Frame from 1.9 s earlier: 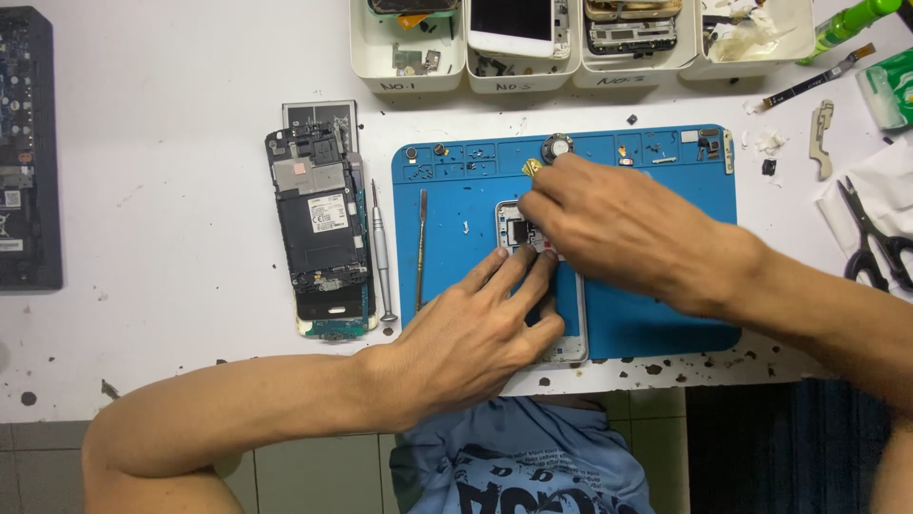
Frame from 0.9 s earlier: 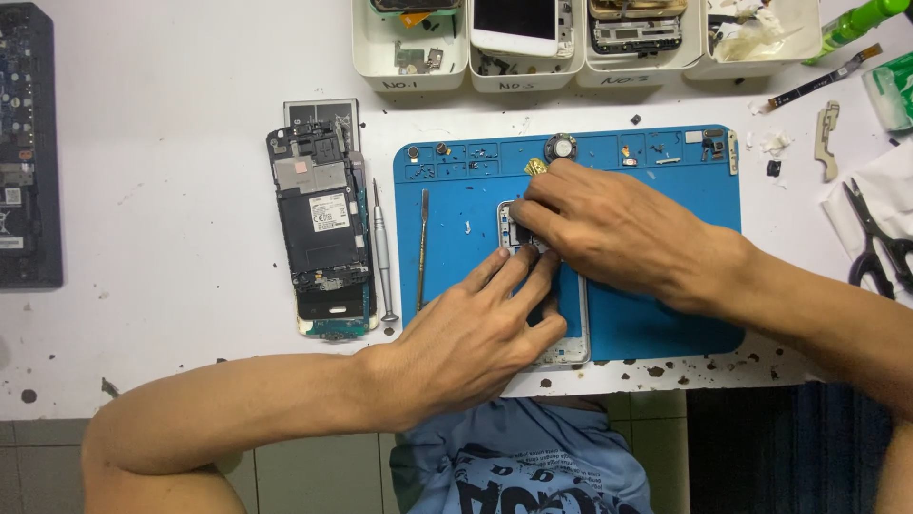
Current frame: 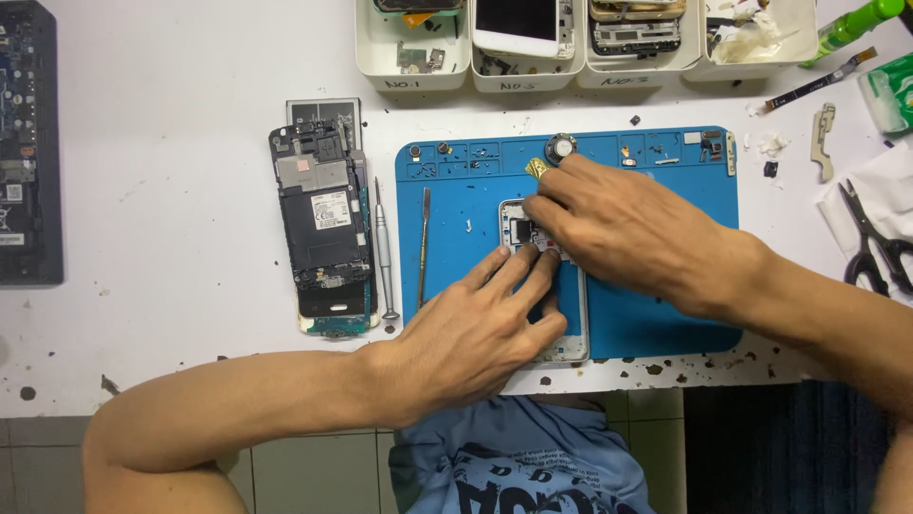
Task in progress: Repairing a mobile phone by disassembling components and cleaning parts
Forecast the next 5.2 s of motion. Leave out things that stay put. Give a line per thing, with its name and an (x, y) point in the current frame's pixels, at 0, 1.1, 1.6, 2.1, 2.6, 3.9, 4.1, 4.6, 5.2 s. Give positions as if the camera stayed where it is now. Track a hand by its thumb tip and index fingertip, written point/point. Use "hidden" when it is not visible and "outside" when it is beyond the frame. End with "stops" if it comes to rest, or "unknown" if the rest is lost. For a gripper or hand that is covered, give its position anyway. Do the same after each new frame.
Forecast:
right hand: (562, 213)/(543, 212) (564, 217)/(545, 211) (563, 227)/(554, 214) (565, 222)/(552, 206) (575, 231)/(564, 213) (544, 222)/(522, 210) (557, 218)/(539, 211) (538, 223)/(516, 211) (558, 216)/(541, 214)

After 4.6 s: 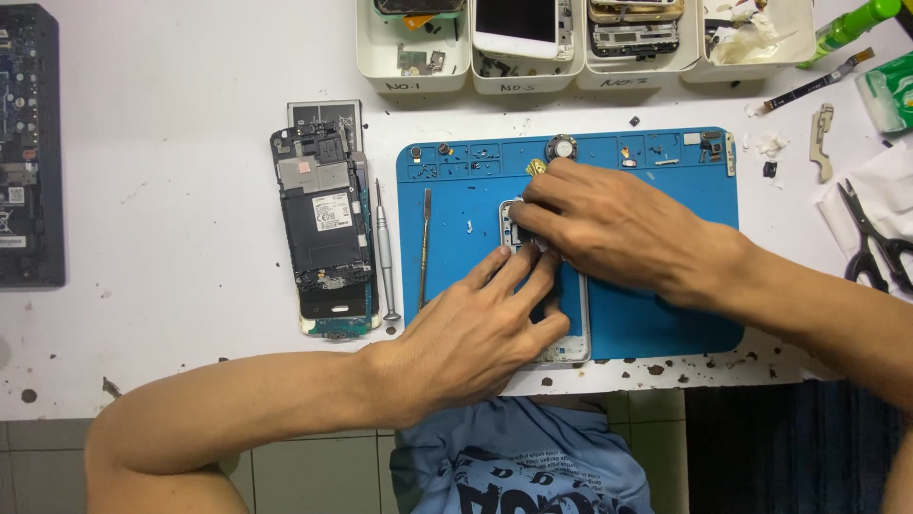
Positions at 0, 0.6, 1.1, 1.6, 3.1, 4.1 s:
right hand: (541, 222)/(519, 210) (560, 215)/(544, 213) (533, 212)/(523, 207) (534, 214)/(526, 208) (563, 212)/(541, 207) (563, 213)/(537, 206)

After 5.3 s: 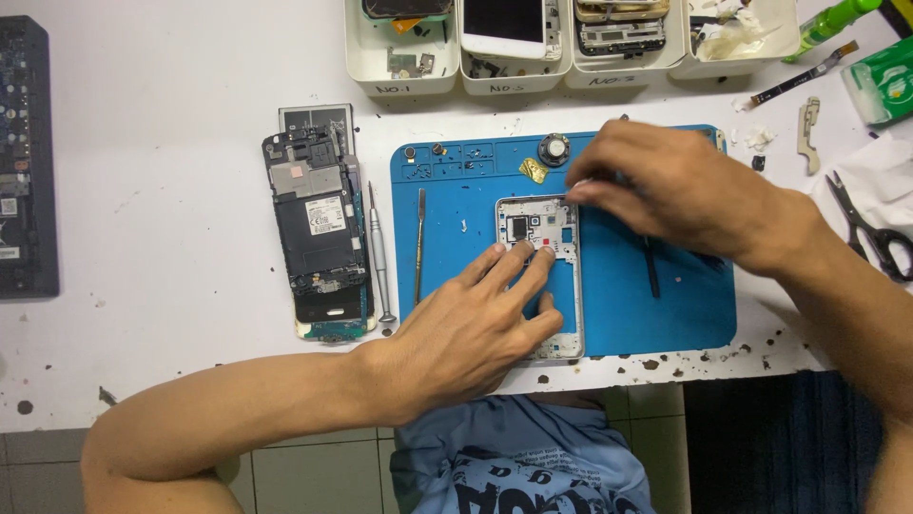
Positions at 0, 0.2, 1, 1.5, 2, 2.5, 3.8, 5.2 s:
small crumpled tissue wad: (609, 157) (625, 150) (688, 129) (633, 146) (648, 151) hidden (769, 113) (769, 113)
left hand: (522, 327)/(539, 308) (524, 329)/(540, 307) (542, 218)/(536, 203) (550, 199)/(553, 193) (653, 157)/(650, 144) (423, 171)/(418, 158) (267, 130)/(254, 169) (290, 142)/(280, 151)
right hand: (578, 200)/(574, 180) (631, 151)/(621, 144) (708, 105)/(675, 125) (650, 140)/(609, 131) (650, 169)/(633, 132) outside/(898, 69) outside unknown

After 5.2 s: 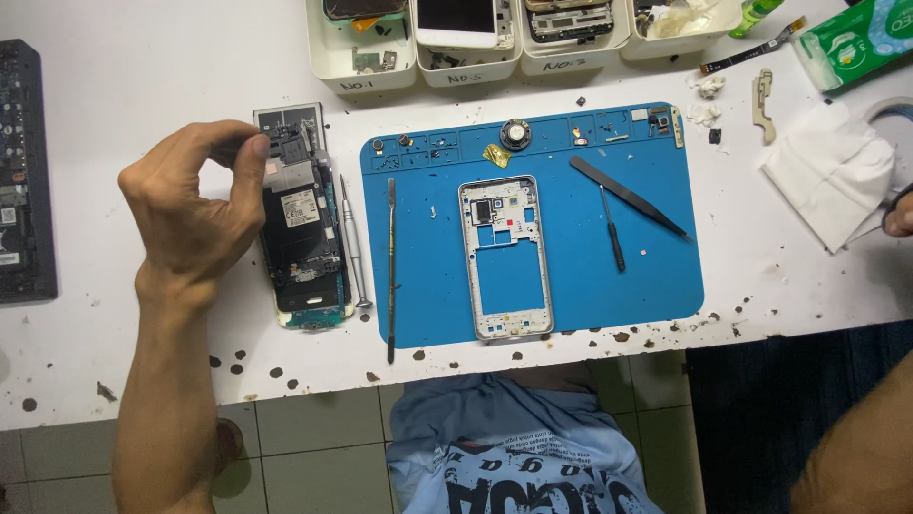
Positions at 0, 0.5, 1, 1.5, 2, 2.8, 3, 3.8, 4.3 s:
black-handled scissors: hidden (909, 158) (801, 328) (823, 379) (751, 352) (751, 384) (734, 377) (724, 378) (713, 374)
white tissue sheet: (827, 171) (847, 167) (780, 274) (674, 349) (635, 371) (613, 364) (620, 366) stops
left hand: (261, 134)/(254, 144) (254, 239)/(237, 235) (635, 257)/(609, 168) (585, 299)/(585, 249) (597, 360)/(557, 255) (619, 363)/(627, 309) (620, 368)/(634, 312) (628, 365)/(640, 311) (629, 372)/(641, 317)

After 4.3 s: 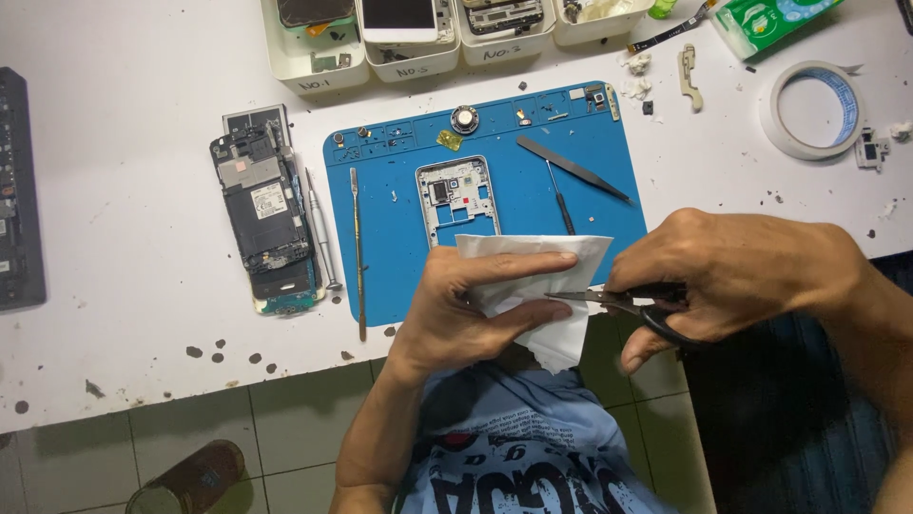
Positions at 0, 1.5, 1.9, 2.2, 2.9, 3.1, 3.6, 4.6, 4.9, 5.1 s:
black-handled scissors: (632, 304) (616, 307) (615, 312) (610, 343) (559, 283) (557, 283) (555, 283) (568, 272) (576, 276) (579, 277)
white tissue sheet: (539, 296) (548, 303) (548, 305) (554, 297) (551, 310) (549, 310) (544, 312) (554, 303) (562, 305) (563, 306)
left hand: (566, 316)/(567, 261) (574, 329)/(582, 269) (577, 331)/(585, 270) (564, 308)/(568, 238) (577, 318)/(579, 234) (573, 315)/(576, 228) (570, 322)/(574, 230) (562, 267)/(532, 197) (574, 271)/(532, 202) (576, 272)/(532, 209)
right hand: (637, 376)/(635, 316) (626, 374)/(606, 324) (617, 380)/(583, 319) (576, 357)/(567, 316) (561, 333)/(552, 300) (555, 328)/(552, 309) (549, 334)/(547, 301) (548, 311)/(552, 287) (552, 318)/(559, 294) (556, 312)/(569, 297)

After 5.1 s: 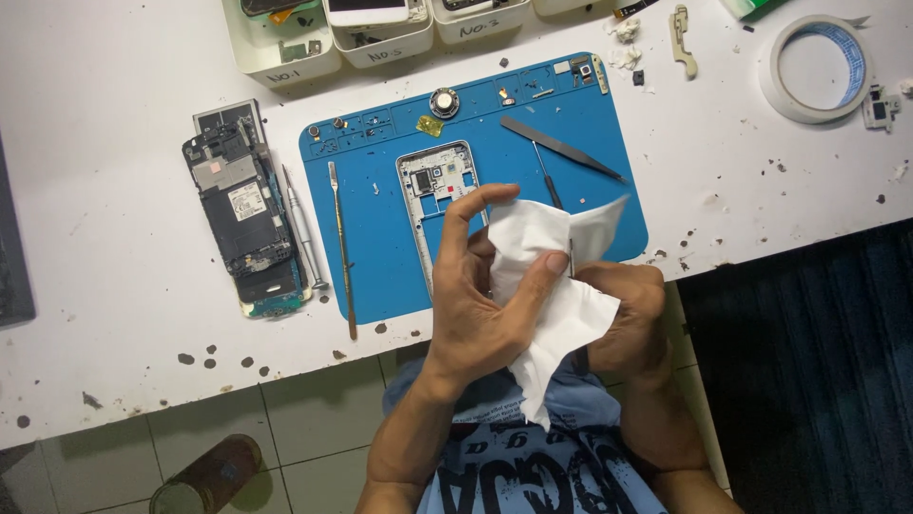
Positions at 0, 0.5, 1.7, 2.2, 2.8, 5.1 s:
black-handled scissors: (572, 263) (597, 265) (602, 328) (602, 327) (612, 328) hidden
white tissue sheet: (552, 297) (568, 289) (556, 311) (560, 320) (568, 350) hidden
small square of white tissue: hidden hidden hidden hidden (636, 271) (329, 216)
left hand: (564, 260)/(515, 195) (586, 256)/(559, 191) (578, 315)/(602, 248) (591, 335)/(624, 262) (597, 353)/(638, 267) (335, 234)/(311, 199)
right hand: (549, 300)/(562, 284) (567, 296)/(587, 289) (587, 397)/(586, 329) (575, 361)/(589, 325) (608, 382)/(593, 308) unknown

